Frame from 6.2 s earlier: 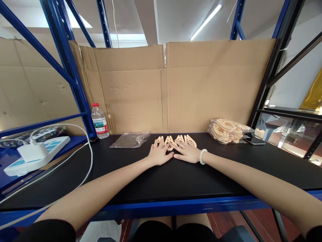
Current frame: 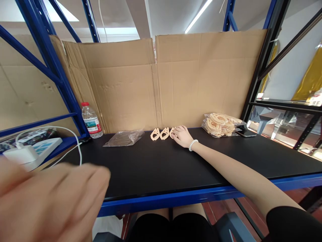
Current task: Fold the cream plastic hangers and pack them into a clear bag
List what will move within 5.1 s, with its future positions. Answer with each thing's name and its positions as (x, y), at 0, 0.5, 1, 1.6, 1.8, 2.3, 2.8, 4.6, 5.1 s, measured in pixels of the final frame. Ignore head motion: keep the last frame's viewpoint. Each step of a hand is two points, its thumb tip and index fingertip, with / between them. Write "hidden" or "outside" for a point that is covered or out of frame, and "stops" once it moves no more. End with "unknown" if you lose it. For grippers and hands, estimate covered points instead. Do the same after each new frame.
clear plastic bag: (124, 138) (122, 139) (151, 127) (181, 155) (181, 156) (180, 158) (178, 157) (175, 161) (178, 169)
folded cream plastic hanger: hidden hidden (183, 132) (183, 132) (183, 132) (183, 132) (183, 132) (185, 138) (195, 153)
right hand: (172, 134)/(173, 137) (174, 133)/(174, 136) (186, 118)/(184, 122) (177, 144)/(174, 139) (174, 152)/(169, 145) (171, 157)/(166, 149) (167, 162)/(162, 148) (193, 141)/(188, 138) (208, 158)/(199, 151)

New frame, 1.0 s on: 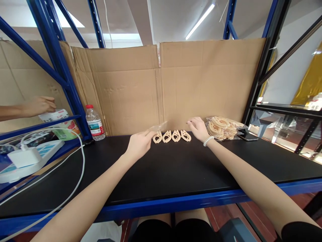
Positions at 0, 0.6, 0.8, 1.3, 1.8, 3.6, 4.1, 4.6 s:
clear plastic bag: (154, 130) (185, 158) (185, 159) (184, 161) (182, 160) (179, 164) (182, 172) (169, 166)
folded cream plastic hanger: (186, 136) (186, 136) (186, 136) (186, 136) (186, 136) (188, 141) (198, 156) (210, 167)
left hand: (148, 137)/(155, 135) (169, 151)/(175, 162) (167, 143)/(175, 159) (175, 174)/(177, 178) (174, 179)/(182, 179) (171, 182)/(177, 179) (167, 189)/(166, 192) (161, 192)/(170, 186)
right hand: (188, 122)/(186, 125) (180, 147)/(177, 142) (177, 155)/(172, 148) (174, 160)/(169, 152) (169, 165)/(164, 151) (195, 144)/(190, 141) (212, 162)/(202, 154) (229, 187)/(215, 174)

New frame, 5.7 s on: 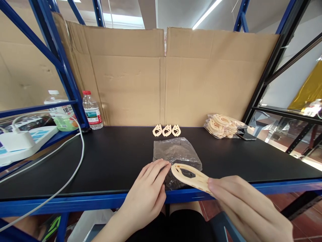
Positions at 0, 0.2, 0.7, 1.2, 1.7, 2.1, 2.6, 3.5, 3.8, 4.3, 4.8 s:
folded cream plastic hanger: (192, 177) (186, 176) (184, 157) (181, 152) (181, 152) stops
folded cream plastic hanger: (176, 130) (176, 130) (176, 130) (176, 130) (176, 130) (176, 130) (176, 130) (183, 135) (194, 137) (193, 184) (182, 174)
left hand: (160, 184)/(173, 166) (161, 184)/(174, 166) (162, 185)/(175, 168) (164, 185)/(176, 169) stops
right hand: (223, 197)/(211, 190) (214, 202)/(195, 189) (192, 171)/(182, 165) (184, 164)/(183, 168) (185, 173)/(186, 166) (182, 175)/(184, 162) (186, 144)/(189, 148) (192, 137)/(188, 136) (207, 136)/(202, 135) (222, 193)/(206, 185) (200, 200)/(186, 193)

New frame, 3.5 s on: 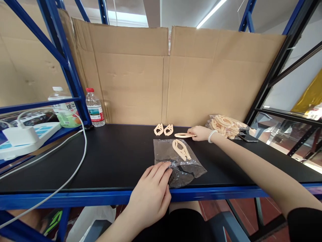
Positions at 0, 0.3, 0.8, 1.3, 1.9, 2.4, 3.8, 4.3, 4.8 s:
folded cream plastic hanger: (184, 135) (196, 137) (196, 184) (184, 174) (164, 155) stops
folded cream plastic hanger: (169, 130) (169, 130) (169, 130) (169, 130) (169, 130) (169, 130) (169, 130) (170, 131) (185, 134)
left hand: (167, 184)/(174, 171) (167, 185)/(174, 172) (166, 185)/(171, 167) (166, 186)/(171, 161) (165, 185)/(171, 159) (165, 185)/(171, 160) (165, 185)/(173, 169) (167, 186)/(174, 172) (168, 187)/(174, 174)
right hand: (194, 137)/(190, 136) (208, 136)/(204, 135) (224, 193)/(208, 184) (202, 200)/(188, 192) (171, 172)/(164, 167) (171, 170)/(168, 168) (176, 126)/(172, 126) (174, 131)/(169, 130) (192, 136)/(190, 139)

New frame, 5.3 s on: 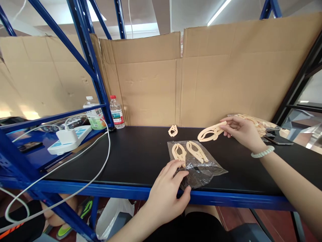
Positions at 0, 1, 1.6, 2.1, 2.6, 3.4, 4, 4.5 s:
folded cream plastic hanger: (212, 132) (198, 153) (196, 149) stops
folded cream plastic hanger: (173, 130) (173, 130) (173, 130) (173, 131) (180, 131) (203, 166) (177, 149) (179, 151)
left hand: (186, 188)/(191, 175) (185, 184)/(189, 162) (186, 185)/(188, 164) (185, 186)/(188, 166) (185, 188)/(189, 169) (185, 184)/(188, 161) (184, 184)/(188, 160) (172, 175)/(181, 172)
right hand: (220, 127)/(220, 123) (209, 168)/(201, 166) (206, 159)/(196, 164) (175, 127)/(169, 126) (191, 130)/(186, 130) (225, 187)/(210, 179) (189, 173)/(182, 167) (231, 170)/(218, 163)

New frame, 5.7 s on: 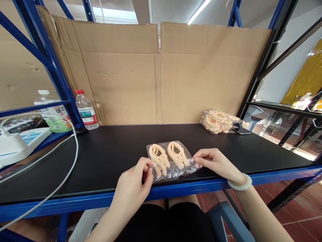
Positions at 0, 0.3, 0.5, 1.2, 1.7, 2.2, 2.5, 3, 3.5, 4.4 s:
folded cream plastic hanger: (178, 154) (177, 153) (178, 154) (177, 153) (177, 152) (177, 153) (178, 149) (179, 148) (172, 148) (166, 154)
folded cream plastic hanger: (159, 158) (159, 157) (160, 157) (159, 157) (159, 157) (159, 157) (165, 158) (167, 159) (172, 162) (183, 163)
left hand: (150, 169)/(151, 168) (149, 172)/(156, 166) (151, 172)/(159, 171) (158, 184)/(166, 177) (155, 188)/(163, 182) (154, 190)/(163, 182) (164, 193)/(177, 183) (161, 186)/(165, 159) (169, 209)/(177, 176) (158, 165)/(157, 146)
right hand: (195, 159)/(194, 164) (194, 158)/(193, 153) (193, 158)/(192, 161) (200, 160)/(189, 164) (210, 163)/(189, 163) (209, 161)/(190, 163) (206, 156)/(192, 152) (207, 166)/(190, 155) (190, 172)/(181, 168) (204, 156)/(200, 151)

